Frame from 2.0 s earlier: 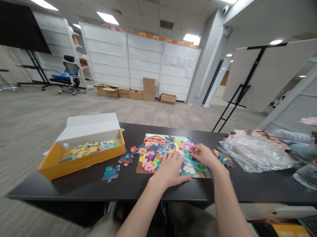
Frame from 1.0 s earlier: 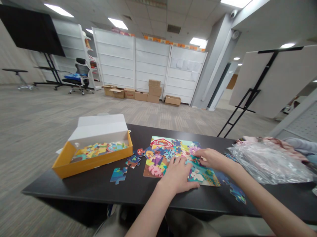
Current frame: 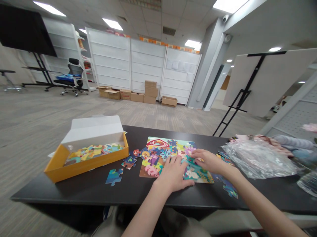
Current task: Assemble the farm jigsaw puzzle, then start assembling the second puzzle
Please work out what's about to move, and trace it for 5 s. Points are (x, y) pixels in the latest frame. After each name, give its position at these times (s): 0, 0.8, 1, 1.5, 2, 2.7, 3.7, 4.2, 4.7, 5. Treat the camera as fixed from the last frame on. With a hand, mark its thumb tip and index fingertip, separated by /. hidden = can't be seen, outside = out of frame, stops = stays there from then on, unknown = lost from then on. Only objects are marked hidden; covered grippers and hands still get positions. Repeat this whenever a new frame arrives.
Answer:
dark blue corner jigsaw piece: (217, 177) (217, 177) (217, 177) (217, 177) (217, 177) (217, 177) (215, 174) (218, 172) (194, 156) (165, 137)
left hand: (195, 185)/(187, 167) (194, 180)/(187, 166) (193, 180)/(188, 166) (191, 178)/(190, 167) (180, 164)/(183, 161) (148, 161)/(151, 159) (157, 160)/(160, 159) (154, 160)/(157, 158) (167, 167)/(168, 165) (143, 148)/(146, 144)
right hand: (196, 158)/(191, 158) (221, 146)/(217, 145) (222, 155)/(220, 156) (226, 175)/(220, 169) (221, 175)/(215, 165) (219, 167)/(213, 162) (218, 178)/(212, 168) (217, 172)/(219, 170) (196, 154)/(196, 153) (169, 135)/(166, 135)

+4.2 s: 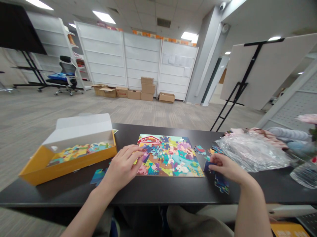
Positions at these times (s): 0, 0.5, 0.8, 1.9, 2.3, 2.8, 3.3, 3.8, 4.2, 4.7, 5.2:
dark blue corner jigsaw piece: (209, 167) (184, 152) (155, 133) (141, 136) stops
navy corner jigsaw piece: hidden hidden hidden hidden hidden hidden hidden (171, 148) (170, 147) (168, 145) (177, 139)
left hand: (141, 157)/(144, 155) (155, 164)/(157, 162) (130, 146)/(133, 142) (114, 142)/(117, 138) (119, 148)/(127, 144) (115, 154)/(118, 150) (152, 175)/(158, 162) (154, 173)/(158, 162) (152, 166)/(154, 160) stops
right hand: (208, 167)/(210, 164) (186, 150)/(187, 149) (159, 132)/(157, 131) (143, 131)/(145, 132) (168, 141)/(169, 140) (177, 148)/(178, 145) (181, 151)/(179, 149) (192, 149)/(191, 149) (170, 148)/(168, 147) (167, 149)/(166, 146) (177, 141)/(179, 142)

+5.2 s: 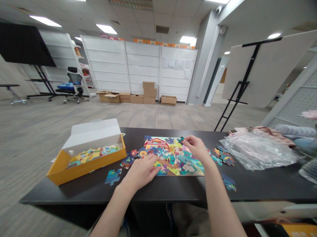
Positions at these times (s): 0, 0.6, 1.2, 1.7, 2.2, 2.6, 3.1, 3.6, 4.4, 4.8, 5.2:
navy corner jigsaw piece: (181, 140) (190, 143) (190, 140) hidden hidden hidden (190, 140) stops
dark blue patterned jigsaw piece: hidden hidden (191, 147) (182, 144) (177, 144) (176, 142) (176, 142) (181, 145) (176, 145) (177, 144) (172, 142)
left hand: (159, 166)/(161, 161) (158, 165)/(160, 161) (158, 167)/(160, 162) (172, 145)/(175, 140) (171, 144)/(172, 141) (172, 143)/(172, 141) (173, 146)/(172, 141) (177, 151)/(180, 146) (176, 147)/(177, 145) (176, 147)/(178, 145) (171, 144)/(173, 139)
right hand: (182, 142)/(184, 143) (191, 145)/(191, 143) (193, 144)/(193, 143) (184, 143)/(182, 141) (183, 143)/(180, 141) (186, 141)/(185, 143) (185, 143)/(183, 145) (183, 145)/(180, 145) (195, 138)/(194, 137) (195, 140)/(193, 140) (191, 144)/(189, 146)

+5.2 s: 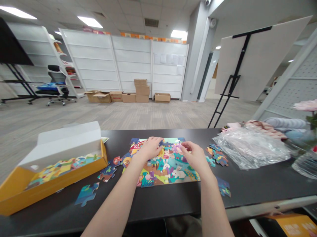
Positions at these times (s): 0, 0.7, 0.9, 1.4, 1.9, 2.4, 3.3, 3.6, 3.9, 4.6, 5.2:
left hand: (161, 146)/(163, 140) (168, 149)/(170, 148) (167, 149)/(171, 148) (168, 149)/(170, 146) (168, 150)/(170, 146) (168, 150)/(169, 147) (168, 150)/(169, 148) (168, 150)/(169, 148) (162, 143)/(163, 143) stops
right hand: (181, 146)/(180, 147) (178, 149)/(176, 150) (179, 154)/(177, 155) (186, 150)/(184, 150) (213, 152)/(213, 152) (219, 163)/(216, 160) (215, 159)/(211, 155) (216, 162)/(214, 156) (223, 162)/(218, 158) (225, 161)/(223, 160) (229, 155)/(226, 155)

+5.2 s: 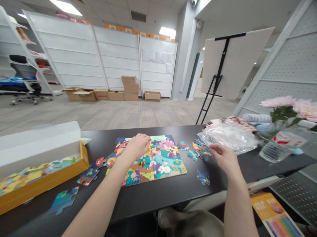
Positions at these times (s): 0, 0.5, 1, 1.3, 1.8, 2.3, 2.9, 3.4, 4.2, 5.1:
teal jigsaw piece: (193, 155) (192, 155) (190, 154) (178, 148) (161, 146) (163, 149) (161, 150) (161, 152) stops
left hand: (149, 142)/(150, 142) (143, 137)/(145, 138) (145, 137)/(147, 138) (158, 141)/(158, 140) (149, 143)/(153, 141) (152, 148)/(156, 145) (158, 152)/(159, 147) (158, 153)/(159, 151) (159, 153)/(158, 147) (153, 151)/(154, 150)
right hand: (210, 149)/(208, 149) (193, 154)/(192, 150) (189, 151)/(188, 147) (175, 143)/(176, 142) (164, 145)/(163, 146) (167, 148)/(166, 149) (166, 152)/(166, 152) (165, 153)/(165, 153) (164, 154)/(162, 153) (182, 148)/(180, 148)

